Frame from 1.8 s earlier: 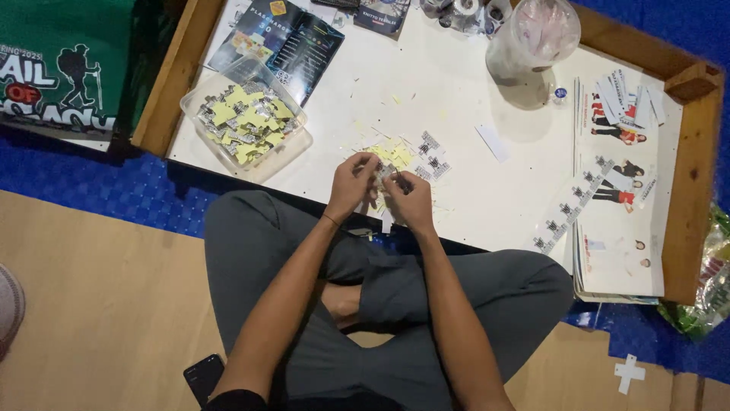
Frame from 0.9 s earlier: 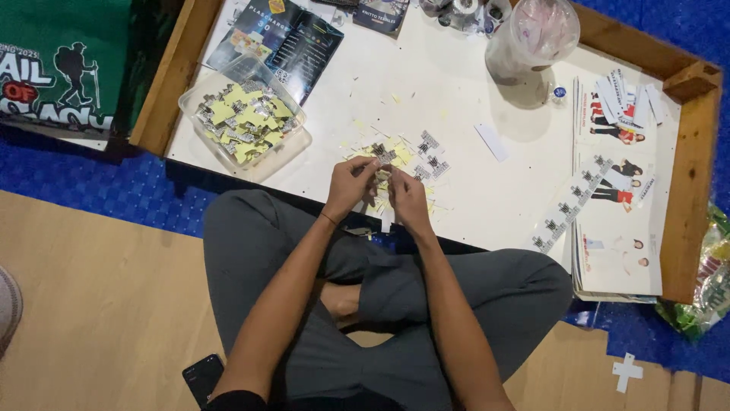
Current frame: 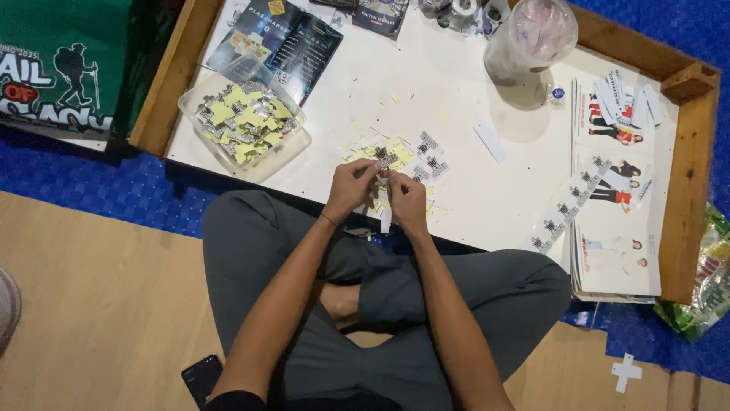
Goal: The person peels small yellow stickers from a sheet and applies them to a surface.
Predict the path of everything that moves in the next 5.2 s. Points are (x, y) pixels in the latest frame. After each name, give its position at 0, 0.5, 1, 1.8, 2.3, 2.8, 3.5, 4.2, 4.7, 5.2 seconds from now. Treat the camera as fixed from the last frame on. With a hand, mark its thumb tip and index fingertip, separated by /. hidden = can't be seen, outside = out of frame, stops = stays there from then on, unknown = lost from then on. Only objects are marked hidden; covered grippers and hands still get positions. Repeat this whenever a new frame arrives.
right hand: (392, 170)/(381, 187) (392, 170)/(381, 181) (392, 171)/(391, 172) (392, 171)/(382, 182) (390, 171)/(385, 194) (386, 169)/(380, 190) (390, 170)/(383, 194) (393, 170)/(386, 194) (387, 174)/(388, 172) (389, 174)/(394, 169)

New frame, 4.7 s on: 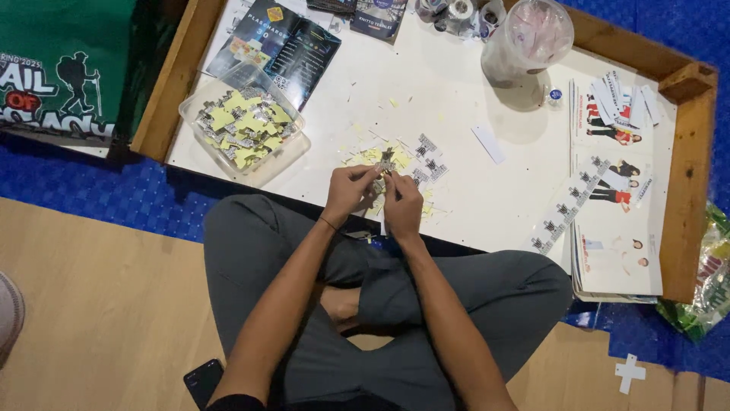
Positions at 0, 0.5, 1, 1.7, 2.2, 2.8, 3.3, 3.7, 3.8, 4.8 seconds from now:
small black scissors: (395, 187) (395, 187) (408, 185) (411, 186) (400, 190) (401, 191) (400, 191) hidden hidden hidden
right hand: (386, 176)/(387, 175) (388, 176)/(392, 172) (399, 172)/(398, 171) (398, 171)/(396, 173) (389, 171)/(378, 185) (390, 172)/(383, 198) (389, 172)/(382, 198) (391, 174)/(383, 200) (391, 171)/(383, 199) (387, 174)/(379, 182)

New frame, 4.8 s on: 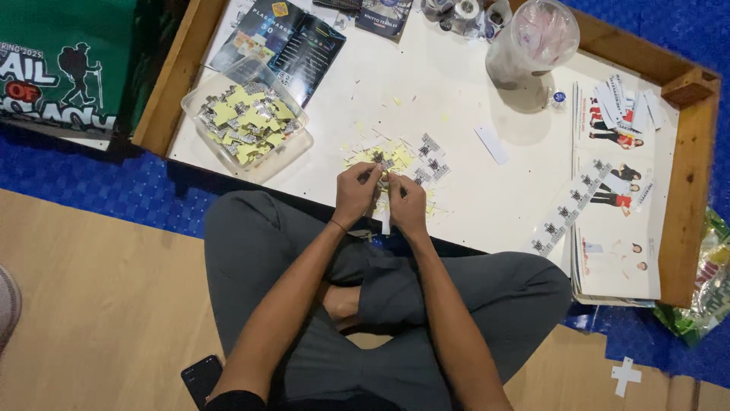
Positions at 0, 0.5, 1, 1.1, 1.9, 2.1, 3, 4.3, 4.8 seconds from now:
black-and-white printed sticker with yellow backing: (380, 161) (380, 160) (379, 161) (379, 160) (380, 163) (381, 163) (391, 162) (387, 159) (397, 169)
right hand: (390, 173)/(382, 181) (390, 174)/(382, 180) (393, 173)/(381, 180) (389, 174)/(381, 180) (397, 175)/(387, 176) (398, 173)/(385, 179) (389, 172)/(387, 177) (390, 174)/(384, 188) (401, 174)/(401, 176)

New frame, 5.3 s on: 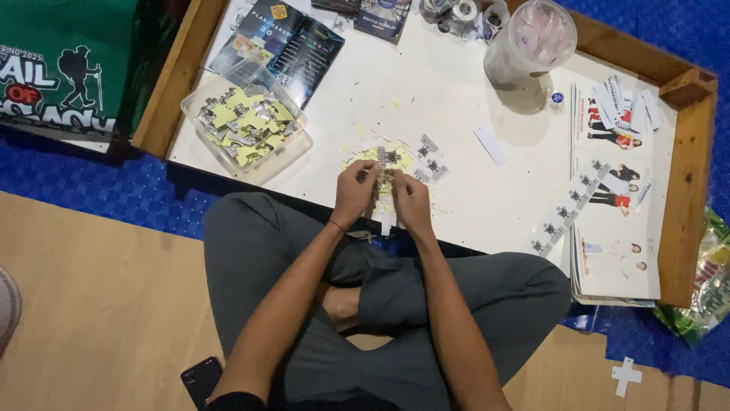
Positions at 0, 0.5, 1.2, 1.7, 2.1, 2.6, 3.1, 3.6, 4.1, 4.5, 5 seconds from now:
black-and-white printed sticker with yellow backing: (389, 159) (392, 163) (393, 163) (392, 161) (391, 162) (385, 164) (379, 167) stops
left hand: (378, 167)/(379, 166) (380, 168)/(382, 170) (384, 171)/(383, 171) (383, 169)/(384, 169) (383, 169)/(383, 169) (386, 177)/(383, 175) (390, 177)/(384, 168) (385, 175)/(383, 176) (381, 177)/(373, 187) (386, 178)/(384, 180) (385, 175)/(382, 171)

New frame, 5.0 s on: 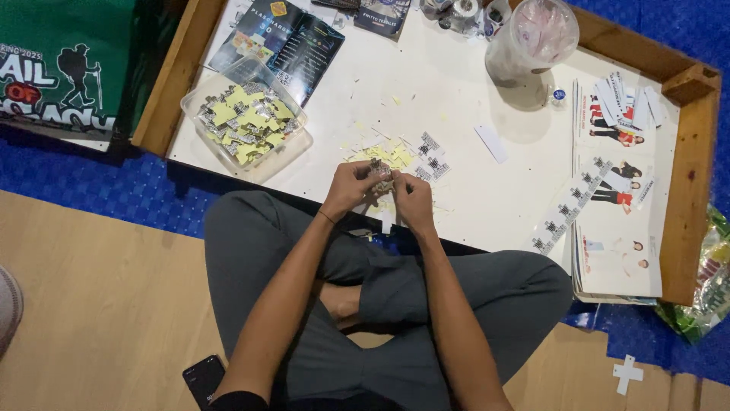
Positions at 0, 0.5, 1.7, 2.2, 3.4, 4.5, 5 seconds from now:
small black scissors: (408, 187) (409, 187) (407, 187) (414, 181) (445, 175) (451, 172) (428, 177)
rectangular black-and-white printed sticker: (429, 146) (429, 146) (429, 146) (429, 146) (429, 146) (414, 156) (403, 167)
left hand: (385, 173)/(382, 168) (387, 173)/(385, 167) (385, 174)/(384, 171) (385, 170)/(383, 166) (281, 117)/(274, 88) (396, 151)/(408, 139) (387, 158)/(398, 148)
right hand: (398, 171)/(389, 187) (398, 170)/(389, 186) (393, 169)/(388, 188) (403, 164)/(394, 169) (433, 169)/(433, 167) (445, 156)/(425, 166) (404, 170)/(407, 171)

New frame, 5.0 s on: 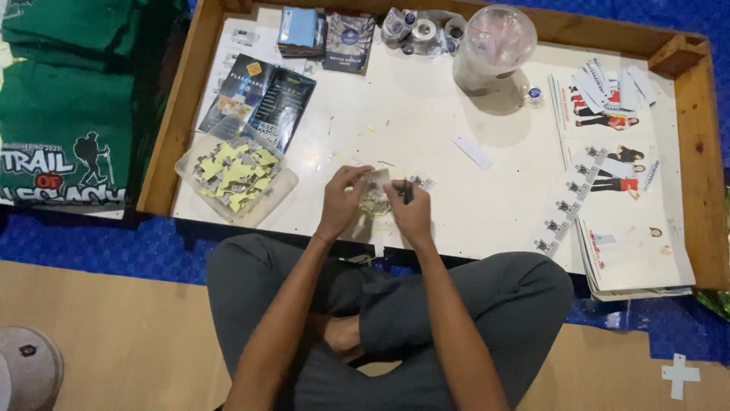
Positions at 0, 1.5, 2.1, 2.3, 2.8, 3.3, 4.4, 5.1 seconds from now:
small black scissors: (406, 191) (375, 208) (374, 207) (377, 209) (384, 208) (385, 208) (396, 194) (381, 198)
rectangular black-and-white printed sticker: (378, 183) (352, 175) (362, 179) (365, 181) (375, 185) (379, 186) (373, 192) (357, 178)
left hand: (363, 175)/(373, 165) (359, 180)/(353, 162) (368, 185)/(363, 168) (372, 188)/(365, 169) (382, 193)/(376, 175) (383, 193)/(379, 174) (366, 197)/(375, 196) (362, 183)/(363, 170)
right hand: (381, 186)/(386, 187) (376, 194)/(365, 202) (376, 190)/(370, 207) (377, 193)/(386, 174) (386, 190)/(405, 172) (389, 187)/(409, 168) (387, 187)/(384, 193) (386, 189)/(370, 186)

